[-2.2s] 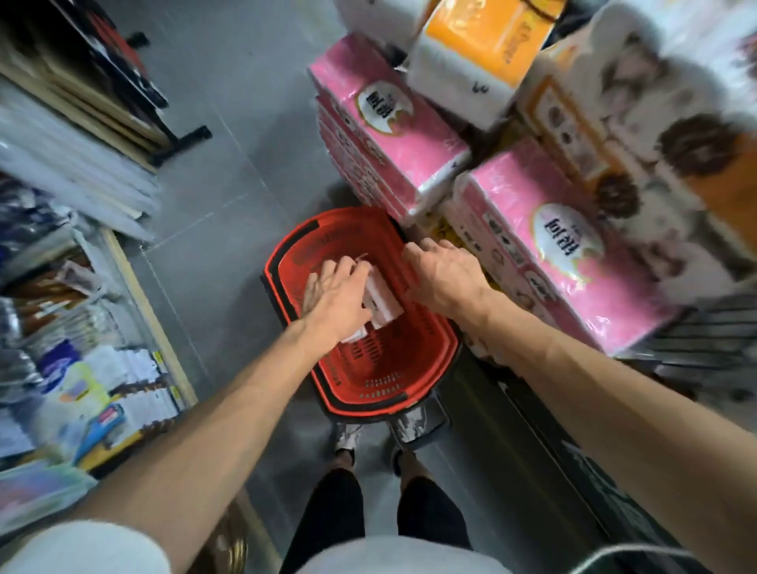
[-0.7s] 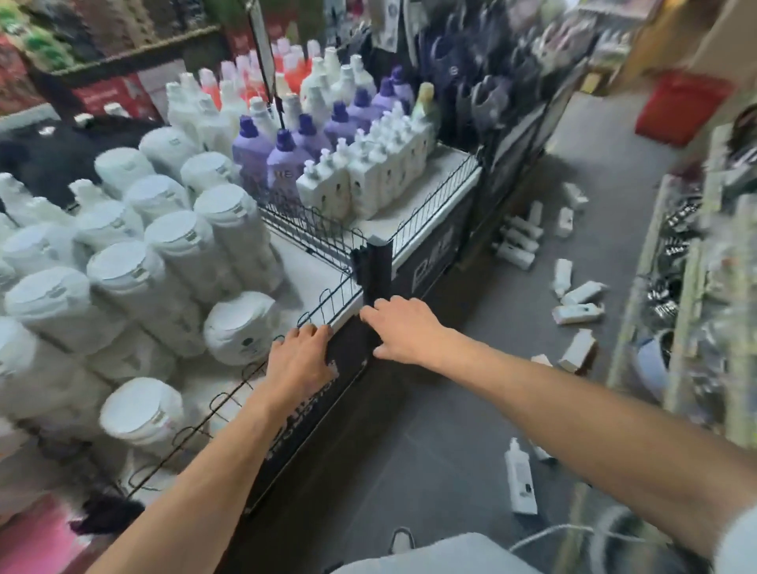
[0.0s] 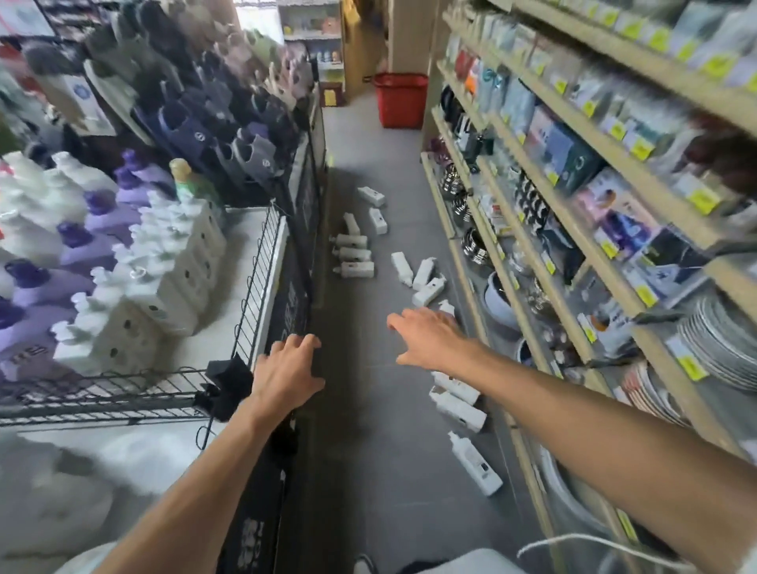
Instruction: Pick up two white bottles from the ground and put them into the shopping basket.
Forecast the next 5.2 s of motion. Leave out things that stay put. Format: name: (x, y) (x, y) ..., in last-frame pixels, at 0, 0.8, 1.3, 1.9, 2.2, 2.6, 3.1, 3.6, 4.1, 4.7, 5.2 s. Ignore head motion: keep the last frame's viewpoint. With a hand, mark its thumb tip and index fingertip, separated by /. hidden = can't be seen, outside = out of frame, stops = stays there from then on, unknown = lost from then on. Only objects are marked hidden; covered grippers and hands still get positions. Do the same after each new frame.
left hand: (322, 380)/(317, 339) (377, 284)/(374, 256) (360, 251)/(356, 229) (345, 188)/(343, 173) (348, 183)/(346, 171) (348, 165)/(346, 156) (334, 160)/(334, 153) (335, 171)/(336, 166) (345, 206)/(345, 203) (352, 235)/(353, 230) (358, 260)/(357, 254)
right hand: (399, 357)/(395, 328) (460, 274)/(463, 254) (427, 227)/(430, 214) (396, 183)/(401, 174) (401, 166)/(405, 158) (401, 156)/(404, 151) (384, 148)/(388, 144) (384, 161)/(391, 160) (394, 200)/(400, 203) (393, 227)/(398, 227) (395, 253)/(400, 252)

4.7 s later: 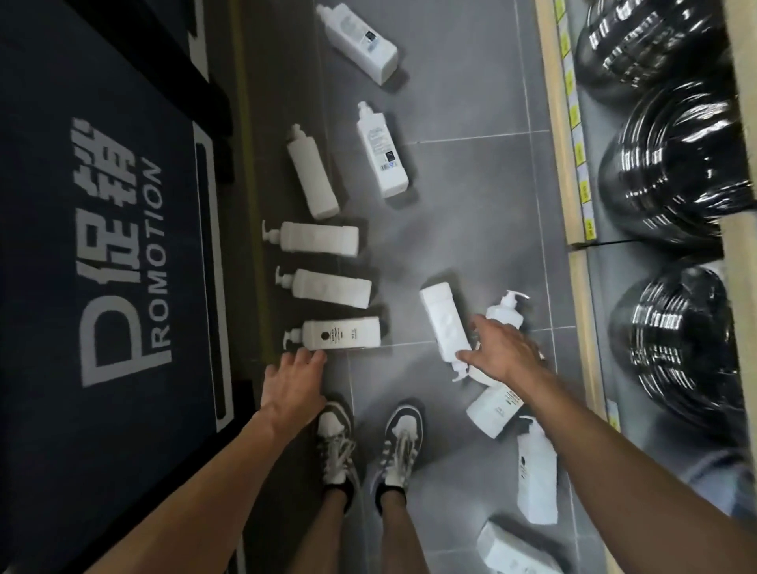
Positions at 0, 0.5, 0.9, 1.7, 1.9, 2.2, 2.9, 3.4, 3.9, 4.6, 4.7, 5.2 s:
white pump bottle: (338, 333) (338, 333) (338, 333) (331, 346) (322, 349) (292, 355) hidden hidden hidden hidden hidden hidden
white pump bottle: (446, 324) (446, 324) (442, 324) (435, 335) (438, 340) (474, 355) hidden hidden hidden hidden hidden hidden
left hand: (320, 394)/(323, 351) (345, 355)/(341, 322) (339, 355)/(341, 315) (323, 380)/(332, 343) (314, 380)/(323, 344) (293, 375)/(307, 320) unknown
right hand: (456, 351)/(469, 326) (440, 329)/(452, 310) (429, 329)/(454, 299) (418, 333)/(445, 311) (420, 337)/(451, 312) (455, 347)/(499, 315) unknown

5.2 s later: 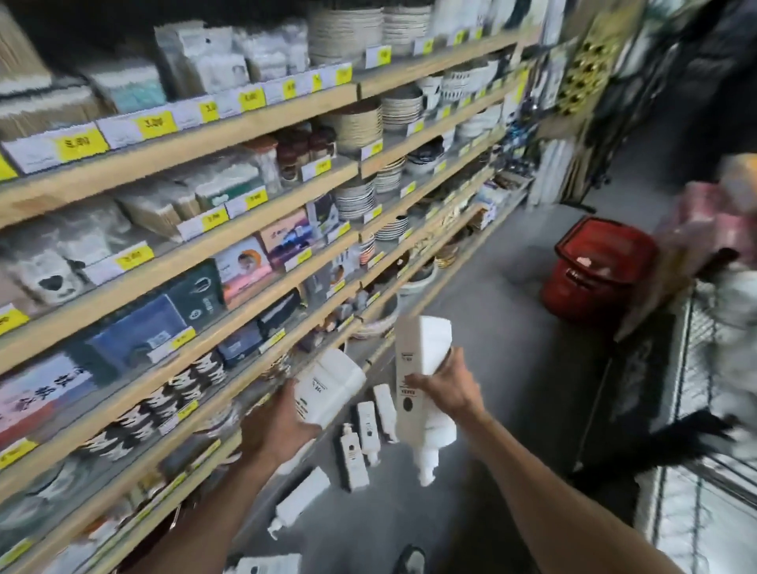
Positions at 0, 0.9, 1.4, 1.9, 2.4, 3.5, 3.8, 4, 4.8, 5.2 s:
white pump bottle: (315, 400) (439, 340) (478, 302) (500, 272) (510, 244) (569, 229) (577, 235) (583, 238) (582, 270) (571, 289)
white pump bottle: (425, 385) (560, 380) (580, 348) (601, 312) (602, 281) (647, 258) (645, 262) (644, 266) (613, 295) (594, 309)
left hand: (325, 425)/(301, 384) (464, 323)/(452, 302) (504, 271)/(498, 253) (534, 235)/(527, 219) (539, 198)/(536, 186) (602, 178)/(598, 171) (610, 180)/(606, 175) (615, 184)/(611, 179) (614, 226)/(608, 220) (601, 248)/(593, 244)
right hand: (409, 375)/(442, 355) (558, 323)/(594, 322) (584, 276)/(616, 283) (613, 240)/(642, 247) (607, 207)/(634, 213) (660, 182)/(684, 189) (661, 183)/(683, 191) (660, 189)/(682, 197) (635, 228)/(652, 237) (615, 250)/(632, 257)

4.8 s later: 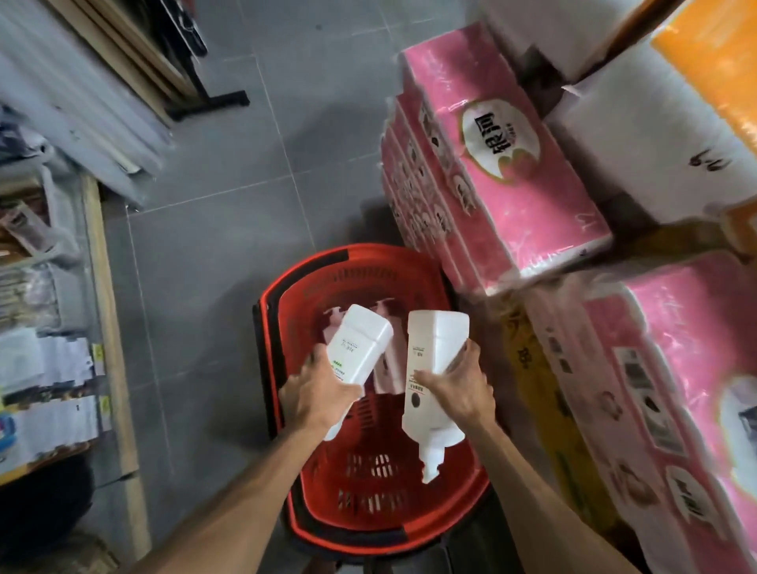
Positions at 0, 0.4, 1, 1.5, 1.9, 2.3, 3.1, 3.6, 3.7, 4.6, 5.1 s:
white pump bottle: (434, 381) (413, 374) (395, 353) (387, 347) (387, 347) (387, 347) (387, 347) (387, 347) hidden hidden hidden
left hand: (359, 386)/(326, 355) (360, 365)/(335, 348) (358, 347)/(350, 327) (357, 342)/(353, 306) (367, 349)/(364, 303) (381, 377)/(381, 326) outside outside unknown
right hand: (414, 372)/(457, 346) (389, 357)/(423, 331) (387, 339)/(407, 316) (385, 343)/(393, 319) (395, 347)/(406, 316) (449, 381)/(466, 333) outside unknown

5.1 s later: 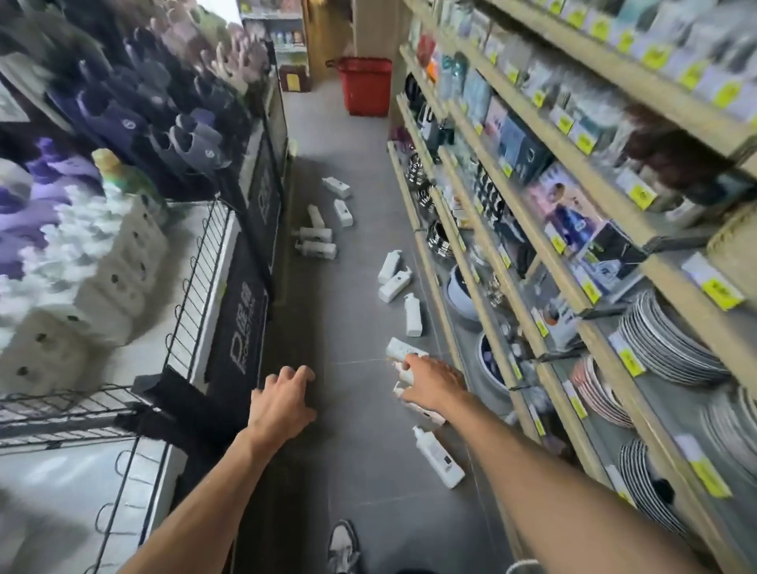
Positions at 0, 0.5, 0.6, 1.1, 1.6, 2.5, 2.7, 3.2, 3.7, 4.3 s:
white pump bottle: (423, 408) (423, 408) (423, 408) (423, 408) (423, 408) (423, 408) (422, 404) (415, 404) (397, 380) (426, 348)
white pump bottle: (440, 458) (440, 458) (440, 458) (440, 458) (440, 458) (440, 458) (435, 461) (435, 458) (442, 437) (506, 415)
left hand: (312, 412)/(310, 374) (375, 362)/(382, 334) (389, 352)/(398, 326) (404, 345)/(408, 326) (395, 385)/(399, 370) (413, 409)/(422, 392) (417, 411)/(426, 394) (413, 410)/(421, 397) (396, 393)/(398, 377) (436, 365)/(434, 337)
right hand: (401, 393)/(405, 370) (457, 380)/(467, 365) (466, 377)/(476, 361) (471, 386)/(482, 375) (463, 427)/(470, 421) (430, 462)/(442, 448) (427, 469)/(439, 452) (427, 468)/(439, 453) (432, 447)/(446, 432) (494, 418)/(523, 409)

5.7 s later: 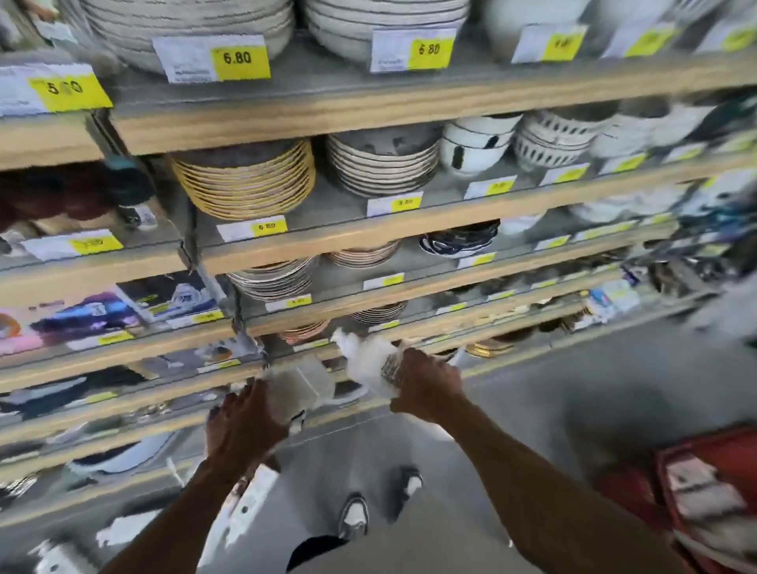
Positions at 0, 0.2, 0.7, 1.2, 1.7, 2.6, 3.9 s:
white pump bottle: (274, 405) (337, 388) (513, 379) (620, 384) (729, 359) outside outside
white pump bottle: (397, 379) (462, 389) (661, 443) outside outside outside outside
left hand: (293, 425)/(272, 392) (353, 417)/(334, 379) (514, 407)/(507, 361) (612, 406)/(619, 366) (710, 369)/(722, 349) outside outside
right hand: (391, 405)/(409, 356) (454, 409)/(481, 377) (638, 450)/(678, 442) (745, 480)/outside outside outside outside

